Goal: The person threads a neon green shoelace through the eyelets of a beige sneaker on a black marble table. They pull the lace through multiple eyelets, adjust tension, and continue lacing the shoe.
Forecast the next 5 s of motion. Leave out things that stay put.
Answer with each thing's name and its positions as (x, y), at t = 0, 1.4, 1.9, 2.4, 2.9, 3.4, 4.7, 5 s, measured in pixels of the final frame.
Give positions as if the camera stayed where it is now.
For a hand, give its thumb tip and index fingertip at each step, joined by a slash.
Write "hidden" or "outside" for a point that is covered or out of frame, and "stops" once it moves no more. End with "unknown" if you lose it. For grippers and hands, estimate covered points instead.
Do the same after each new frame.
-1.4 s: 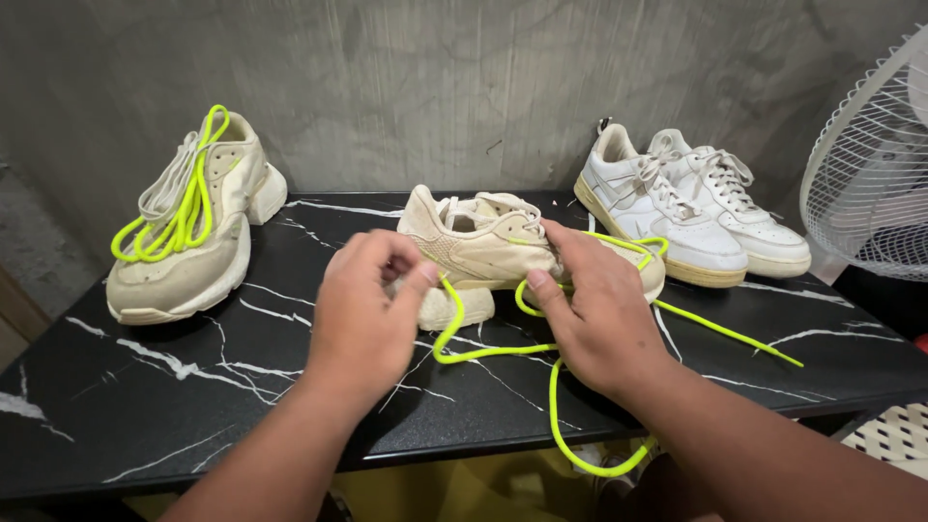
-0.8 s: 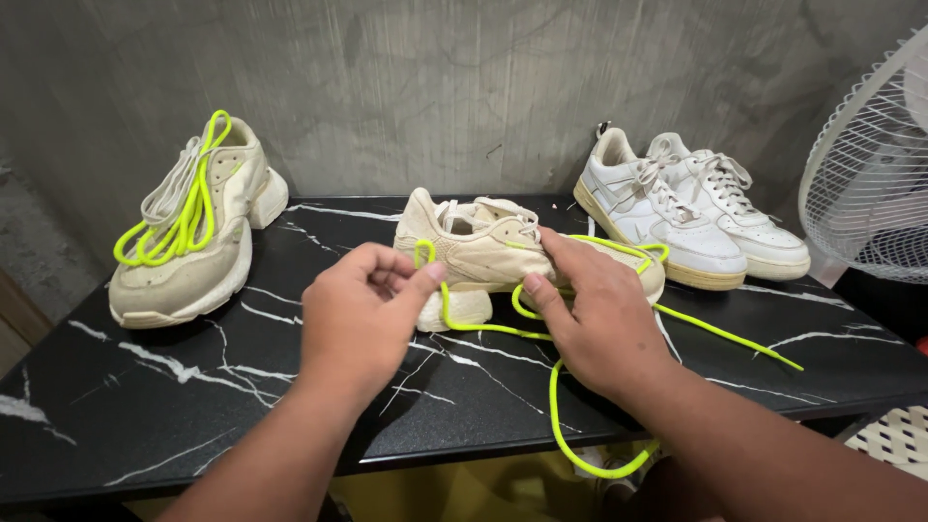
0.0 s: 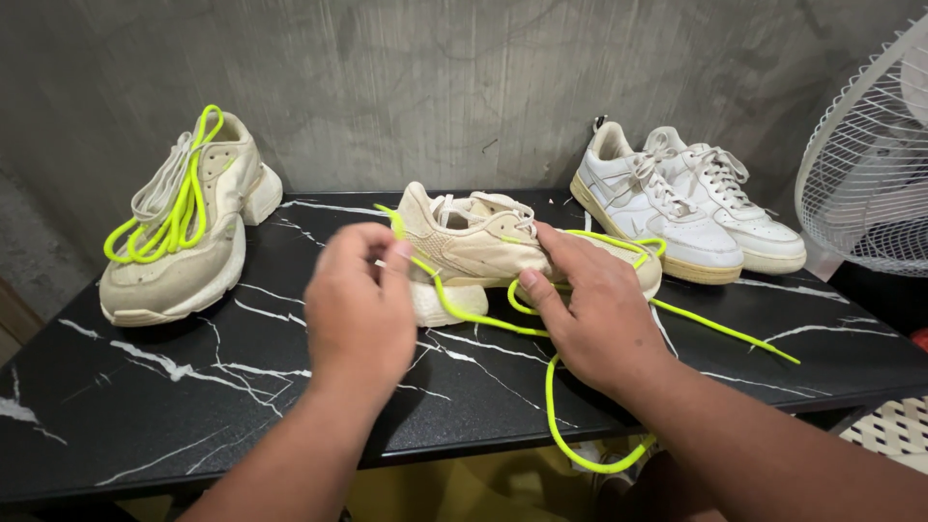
neon green shoelace: (516, 302) (509, 296) (508, 296) (508, 297) (507, 293) (507, 290) (488, 289) (488, 291)
left hand: (402, 244)/(391, 242) (412, 250)/(399, 262) (376, 233)/(362, 244) (412, 250)/(397, 259) (432, 260)/(410, 276) (403, 248)/(390, 266) (355, 228)/(346, 241) (421, 249)/(404, 263)

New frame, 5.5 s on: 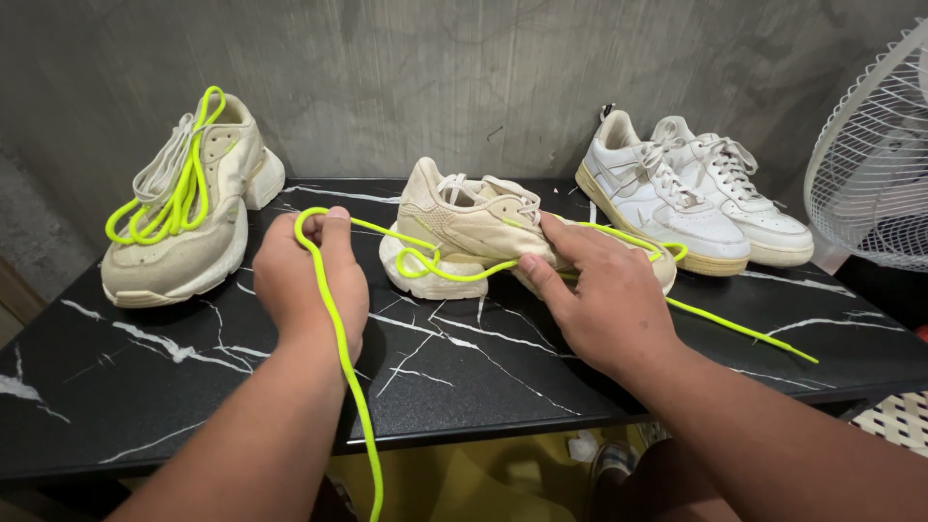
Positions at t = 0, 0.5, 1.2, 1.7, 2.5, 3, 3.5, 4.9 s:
neon green shoelace: (490, 271) (492, 269) (492, 268) (435, 248) (461, 281) (464, 279) (475, 256) (473, 255)
left hand: (339, 212)/(333, 234) (353, 183)/(352, 197) (353, 173)/(366, 187) (376, 176)/(373, 195) (280, 220)/(287, 194) (411, 246)/(395, 245) (295, 210)/(297, 219) (347, 219)/(343, 230)
right hand: (528, 263)/(549, 222) (398, 362)/(424, 332) (408, 340)/(384, 381) (435, 271)/(431, 279) (455, 325)/(447, 314) (477, 315)/(477, 269) (522, 287)/(548, 221) (527, 271)/(540, 231)

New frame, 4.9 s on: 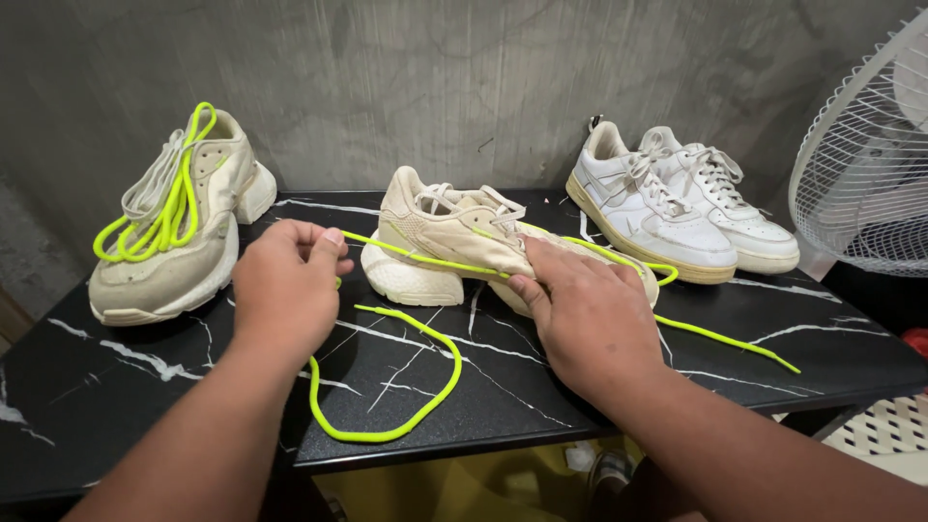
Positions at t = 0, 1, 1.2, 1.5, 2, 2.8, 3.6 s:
beige sneaker: (500, 246) (501, 249) (501, 250) (505, 246) (493, 255) (429, 261) (388, 258)
neon green shoelace: (464, 267) (466, 268) (465, 269) (480, 270) (507, 295) (466, 265) (543, 271)
left hand: (337, 233)/(333, 243) (380, 248)/(375, 245) (386, 249)/(372, 243) (451, 263)/(420, 237) (487, 268)/(444, 268) (378, 348)/(394, 200) (493, 282)/(500, 274)
right hand: (517, 282)/(530, 242) (515, 284)/(528, 241) (513, 284)/(528, 239) (512, 293)/(536, 226) (593, 230)/(591, 260) (566, 282)/(583, 244) (545, 307)/(547, 283)

